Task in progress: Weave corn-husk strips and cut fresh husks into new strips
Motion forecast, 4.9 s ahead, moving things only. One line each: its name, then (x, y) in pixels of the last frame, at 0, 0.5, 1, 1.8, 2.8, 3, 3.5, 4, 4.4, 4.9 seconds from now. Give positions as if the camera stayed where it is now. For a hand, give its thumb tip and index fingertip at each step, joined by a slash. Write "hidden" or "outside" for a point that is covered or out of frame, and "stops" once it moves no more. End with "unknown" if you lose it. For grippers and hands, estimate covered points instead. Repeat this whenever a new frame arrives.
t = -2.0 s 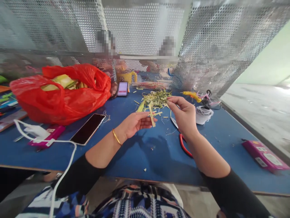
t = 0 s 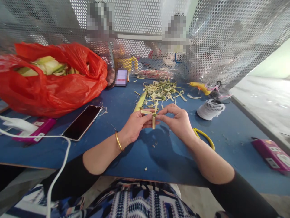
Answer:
left hand: (155, 114)/(157, 111) (157, 118)/(159, 113) (156, 114)/(157, 114) (157, 116)/(157, 116) (160, 118)/(155, 114) (160, 117)/(155, 114) (159, 117)/(154, 115) (160, 118)/(153, 115) (158, 118)/(154, 116) (156, 118)/(153, 117)

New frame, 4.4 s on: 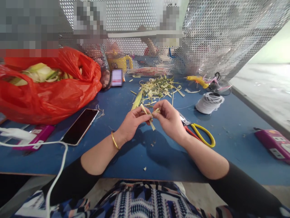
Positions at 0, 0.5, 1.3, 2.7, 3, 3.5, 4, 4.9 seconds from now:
woven corn-husk cross: (150, 116) (148, 117) (149, 119) (148, 114) (148, 115) (150, 118) (151, 120) (154, 127)
thin white thread: hidden hidden hidden (173, 125) (173, 124) (171, 121) (164, 126) (156, 122)
left hand: (154, 116)/(150, 115) (151, 117)/(149, 116) (152, 116)/(150, 119) (150, 113)/(149, 116) (150, 114)/(150, 117) (153, 115)/(154, 117) (153, 117)/(156, 117) (162, 127)/(156, 128)
right hand: (154, 114)/(155, 110) (152, 115)/(150, 117) (152, 116)/(151, 120) (183, 120)/(178, 121) (180, 119)/(178, 123) (171, 112)/(174, 114) (155, 112)/(156, 113) (157, 118)/(157, 122)

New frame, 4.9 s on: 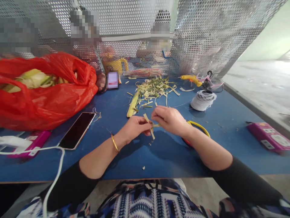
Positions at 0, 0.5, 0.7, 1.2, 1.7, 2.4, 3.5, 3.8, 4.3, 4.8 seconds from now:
woven corn-husk cross: (150, 126) (146, 115) (145, 115) (150, 124) (145, 118) (151, 122) (148, 117) (146, 117) (154, 128) (149, 132)
thin white thread: (152, 121) (148, 118) (148, 118) (153, 119) (146, 120) (153, 119) (150, 119) (147, 120) (153, 122) (149, 126)
left hand: (158, 126)/(153, 127) (147, 114)/(147, 116) (145, 114)/(145, 116) (153, 124)/(151, 126) (146, 115)/(145, 116) (152, 122)/(151, 123) (148, 118)/(146, 119) (144, 117)/(145, 119) (149, 128)/(148, 131) (146, 128)/(147, 131)
right hand: (153, 118)/(153, 122) (149, 115)/(153, 121) (151, 118)/(151, 123) (152, 117)/(155, 120) (150, 120)/(149, 125) (154, 116)/(156, 119) (151, 119)/(154, 122) (151, 121)/(151, 127) (151, 120)/(153, 122) (153, 127)/(153, 130)

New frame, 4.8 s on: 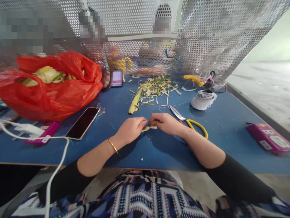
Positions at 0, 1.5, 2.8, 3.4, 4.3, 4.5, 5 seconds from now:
left hand: (146, 123)/(147, 127) (153, 128)/(151, 125) (153, 124)/(149, 122) (146, 121)/(148, 124) (147, 117)/(148, 119) stops
right hand: (153, 123)/(152, 126) (150, 123)/(152, 126) (151, 121)/(151, 121) (152, 122)/(147, 121) (150, 120)/(151, 121) (151, 119)/(152, 120) (150, 117)/(153, 119)

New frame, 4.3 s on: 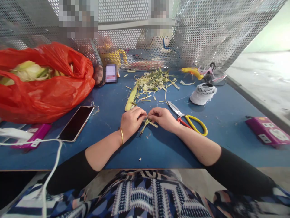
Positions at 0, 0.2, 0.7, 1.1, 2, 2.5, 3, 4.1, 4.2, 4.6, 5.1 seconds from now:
woven corn-husk cross: (147, 122) (147, 121) (147, 122) (143, 119) (146, 123) (146, 125) (146, 121) (149, 113) (147, 112) (141, 112) (138, 107)
left hand: (144, 114)/(145, 117) (144, 114)/(145, 117) (144, 114)/(145, 117) (140, 114)/(138, 116) (148, 112)/(144, 117) (147, 116)/(143, 119) (147, 112)/(144, 114) (152, 113)/(150, 117) (151, 112)/(150, 116) (144, 111)/(144, 114) (142, 105)/(141, 108)
right hand: (148, 118)/(148, 119) (148, 116)/(150, 118) (148, 114)/(151, 116) (153, 115)/(156, 116) (149, 115)/(150, 117) (150, 117)/(151, 119) (146, 117)/(145, 116) (153, 104)/(156, 106) (153, 105)/(155, 106) (178, 106)/(178, 104) (190, 129)/(185, 118)

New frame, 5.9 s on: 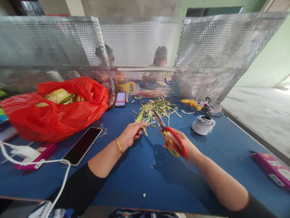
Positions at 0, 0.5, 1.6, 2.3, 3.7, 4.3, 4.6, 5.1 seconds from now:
woven corn-husk cross: (144, 126) (143, 123) (146, 127) (147, 124) (147, 130) (143, 124) (139, 120) (142, 122)
red and yellow handled scissors: (166, 131) (163, 138) (163, 138) (169, 130) (164, 138) (166, 135) (162, 139) (164, 136)
left hand: (148, 122)/(147, 127) (145, 123)/(142, 125) (147, 126)/(148, 128) (149, 124)/(147, 125) (149, 126)/(146, 130) (147, 121)/(145, 120) (141, 116)/(139, 116) (142, 119)/(142, 117)
right hand: (163, 132)/(158, 131) (162, 143)/(161, 145) (157, 144)/(160, 148) (162, 134)/(161, 133) (160, 144)/(160, 147) (162, 144)/(158, 133) (158, 149)/(158, 139) (159, 143)/(160, 134)

